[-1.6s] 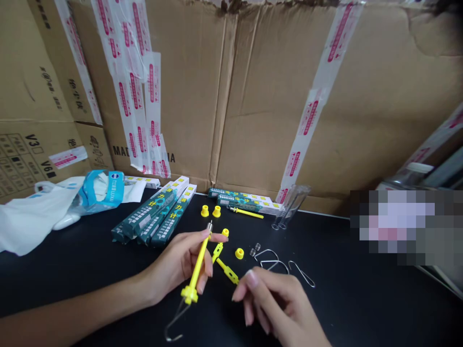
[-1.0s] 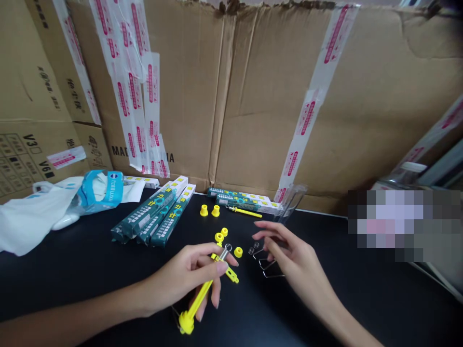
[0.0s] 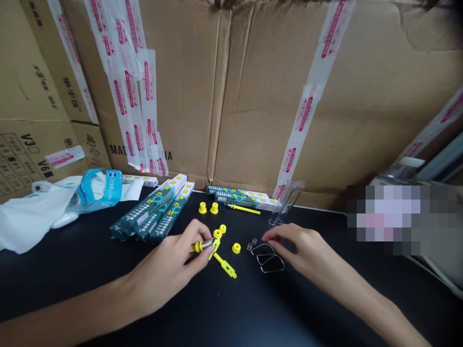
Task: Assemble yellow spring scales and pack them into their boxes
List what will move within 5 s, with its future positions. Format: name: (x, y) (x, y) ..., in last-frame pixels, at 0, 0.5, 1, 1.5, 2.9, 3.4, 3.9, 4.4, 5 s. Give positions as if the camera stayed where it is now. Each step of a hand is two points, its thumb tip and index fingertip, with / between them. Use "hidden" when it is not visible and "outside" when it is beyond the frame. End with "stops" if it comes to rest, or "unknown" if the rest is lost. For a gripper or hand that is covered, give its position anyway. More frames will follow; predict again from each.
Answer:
yellow scale rod with spring and hook: (194, 249) (200, 260) (204, 259) (202, 255) hidden (188, 252) (188, 254) (195, 253) (203, 251)
flat yellow slotted hanger piece: (225, 265) (225, 265) (230, 267) (238, 258) (240, 252) (244, 246) (241, 251) stops
left hand: (213, 245)/(211, 245) (217, 264)/(212, 262) (215, 262)/(214, 261) (215, 256)/(219, 254) (213, 254)/(217, 254) (213, 256)/(219, 256) (213, 255)/(219, 252) (213, 256)/(221, 258) (214, 252)/(217, 249)
right hand: (271, 238)/(263, 241) (254, 247)/(244, 242) (234, 266)/(228, 267) (234, 257)/(241, 267) (241, 248)/(237, 252) (245, 244)/(240, 251) (242, 249)/(238, 258) (243, 245)/(240, 253) (244, 245)/(241, 254)

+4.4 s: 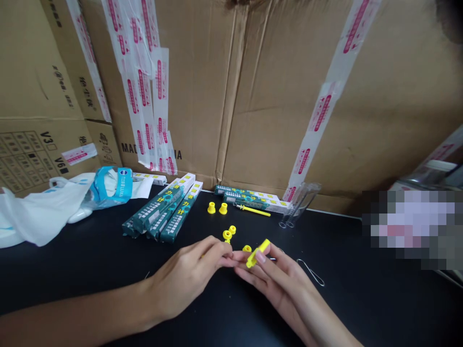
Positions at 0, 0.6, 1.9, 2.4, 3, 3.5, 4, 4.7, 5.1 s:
flat yellow slotted hanger piece: (258, 254) (258, 255) (259, 254) (256, 255) (250, 258) (255, 258) (256, 259) (249, 256) (243, 261)
left hand: (226, 258)/(233, 261) (226, 254)/(229, 251) (230, 256)/(231, 251) (227, 255)/(230, 253) (230, 259)/(234, 255) (232, 257)/(232, 253) (230, 257)/(231, 254) (228, 258)/(230, 256) (228, 257)/(228, 258)
right hand: (258, 249)/(254, 256) (259, 249)/(255, 257) (257, 250)/(263, 263) (257, 252)/(262, 266) (246, 256)/(243, 260) (252, 256)/(248, 260) (252, 259)/(250, 262) (246, 257)/(242, 258) (243, 262)/(233, 259)

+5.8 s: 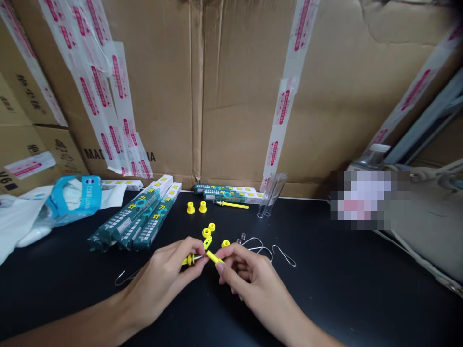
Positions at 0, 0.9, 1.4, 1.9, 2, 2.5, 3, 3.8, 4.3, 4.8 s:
yellow scale rod with spring and hook: (185, 261) (191, 262) (191, 262) (192, 264) (191, 265) (169, 271) (166, 271) (166, 274) (168, 272) (184, 261)
flat yellow slotted hanger piece: (216, 260) (215, 265) (223, 250) (222, 261) (220, 262) (222, 261) (222, 259) (222, 261) (224, 259) (212, 268)
left hand: (203, 258)/(204, 258) (201, 256)/(205, 259) (202, 257)/(205, 261) (201, 259)/(205, 263) (201, 259)/(205, 263) (201, 261)/(206, 266) (203, 265)/(209, 269) (204, 274)/(208, 273) (203, 270)/(204, 284) (201, 271)/(199, 289)
right hand: (216, 260)/(213, 264) (212, 268)/(224, 283) (219, 254)/(219, 255) (211, 265)/(227, 263) (210, 267)/(226, 265) (213, 263)/(228, 265) (214, 259)/(228, 262) (215, 262)/(227, 267) (219, 260)/(225, 263) (227, 278)/(212, 291)

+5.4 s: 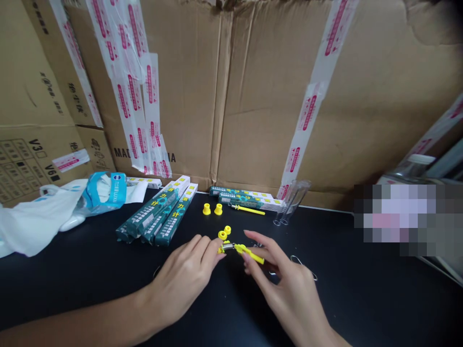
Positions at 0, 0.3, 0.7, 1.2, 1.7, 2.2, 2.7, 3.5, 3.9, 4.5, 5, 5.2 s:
yellow scale rod with spring and hook: (219, 251) (219, 256) (218, 258) (217, 260) (222, 264) (209, 261) (184, 261) (179, 262) (181, 263) stops
flat yellow slotted hanger piece: (249, 254) (246, 266) (238, 275) (232, 268) (243, 275) (245, 259) (236, 270) (231, 253) (233, 260) stops
left hand: (222, 255)/(224, 244) (228, 263)/(220, 246) (224, 260)/(219, 270) (220, 257)/(217, 271) (223, 258)/(218, 268) (225, 265)/(232, 256) (231, 272)/(224, 270) (217, 256)/(216, 265) (221, 261)/(218, 271) stops
right hand: (247, 255)/(244, 237) (241, 265)/(237, 269) (235, 276)/(231, 285) (228, 274)/(228, 272) (236, 272)/(225, 264) (253, 259)/(241, 254) (247, 275)/(239, 272) (256, 244)/(253, 245) (242, 259)/(240, 258) (303, 223)/(310, 214) (284, 218)/(286, 204) (287, 213)/(288, 208)

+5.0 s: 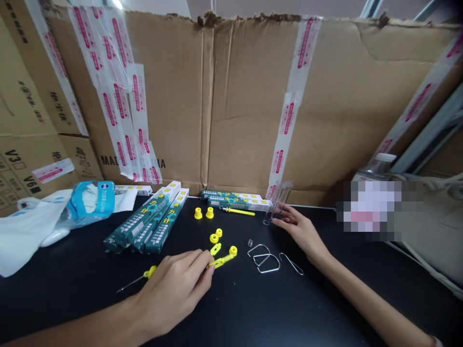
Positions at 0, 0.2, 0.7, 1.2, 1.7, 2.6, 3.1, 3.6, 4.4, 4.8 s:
yellow scale rod with spring and hook: (174, 269) (174, 268) (173, 267) (182, 273) (194, 259) (203, 268) (229, 246) (232, 247) (238, 260) (236, 262)
flat yellow slotted hanger piece: (221, 261) (222, 260) (221, 256) (228, 259) (238, 254) (250, 247) (276, 228) (278, 232) (286, 231) (283, 233)
clear plastic tube: (283, 202) (285, 201) (300, 213) (242, 243) (248, 242) (259, 249) (284, 228) (283, 224) (243, 242) (234, 248)
left hand: (210, 265)/(209, 278) (210, 264)/(209, 278) (210, 261)/(209, 277) (208, 283)/(217, 259) (197, 263)/(216, 252) (219, 275)/(212, 247) (217, 261)/(221, 244) (217, 261)/(221, 252) (219, 273)/(215, 260) (219, 279)/(216, 265)
right hand: (272, 218)/(274, 205) (275, 213)/(275, 208) (278, 220)/(281, 215) (226, 265)/(227, 253) (230, 262)/(232, 249) (225, 261)/(231, 247) (252, 236)/(256, 226) (254, 236)/(257, 226) (230, 268)/(233, 254) (227, 268)/(226, 254)

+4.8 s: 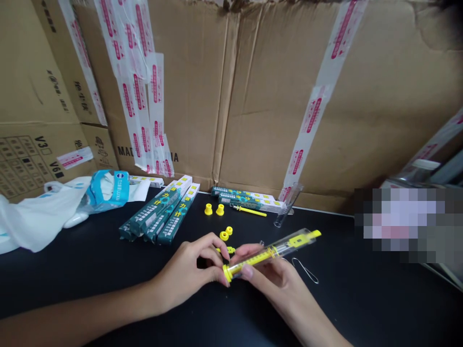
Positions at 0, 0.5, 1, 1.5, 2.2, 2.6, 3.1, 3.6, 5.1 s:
yellow scale rod with spring and hook: (250, 262) (247, 266) (247, 265) (246, 257) (217, 262) (214, 264) (207, 267) (209, 278) (207, 278)
flat yellow slotted hanger piece: (304, 238) (301, 246) (297, 241) (283, 229) (256, 248) (256, 253) (258, 260) (262, 260) (272, 281)
clear plastic tube: (269, 253) (266, 258) (266, 256) (264, 245) (247, 252) (241, 257) (230, 263) (232, 270) (235, 279)
left hand: (231, 277)/(228, 263) (207, 266)/(208, 275) (213, 269)/(209, 272) (230, 275)/(225, 269) (227, 252)/(222, 256) (210, 238)/(208, 235) (194, 226)/(207, 244) (224, 278)/(227, 276) (220, 282)/(221, 269)
right hand: (242, 268)/(240, 253) (236, 273)/(239, 261) (232, 274)/(236, 262) (260, 243)/(247, 236) (260, 248)/(258, 232) (253, 256)/(250, 243) (243, 266)/(246, 253) (241, 275)/(247, 243) (242, 304)/(254, 276)

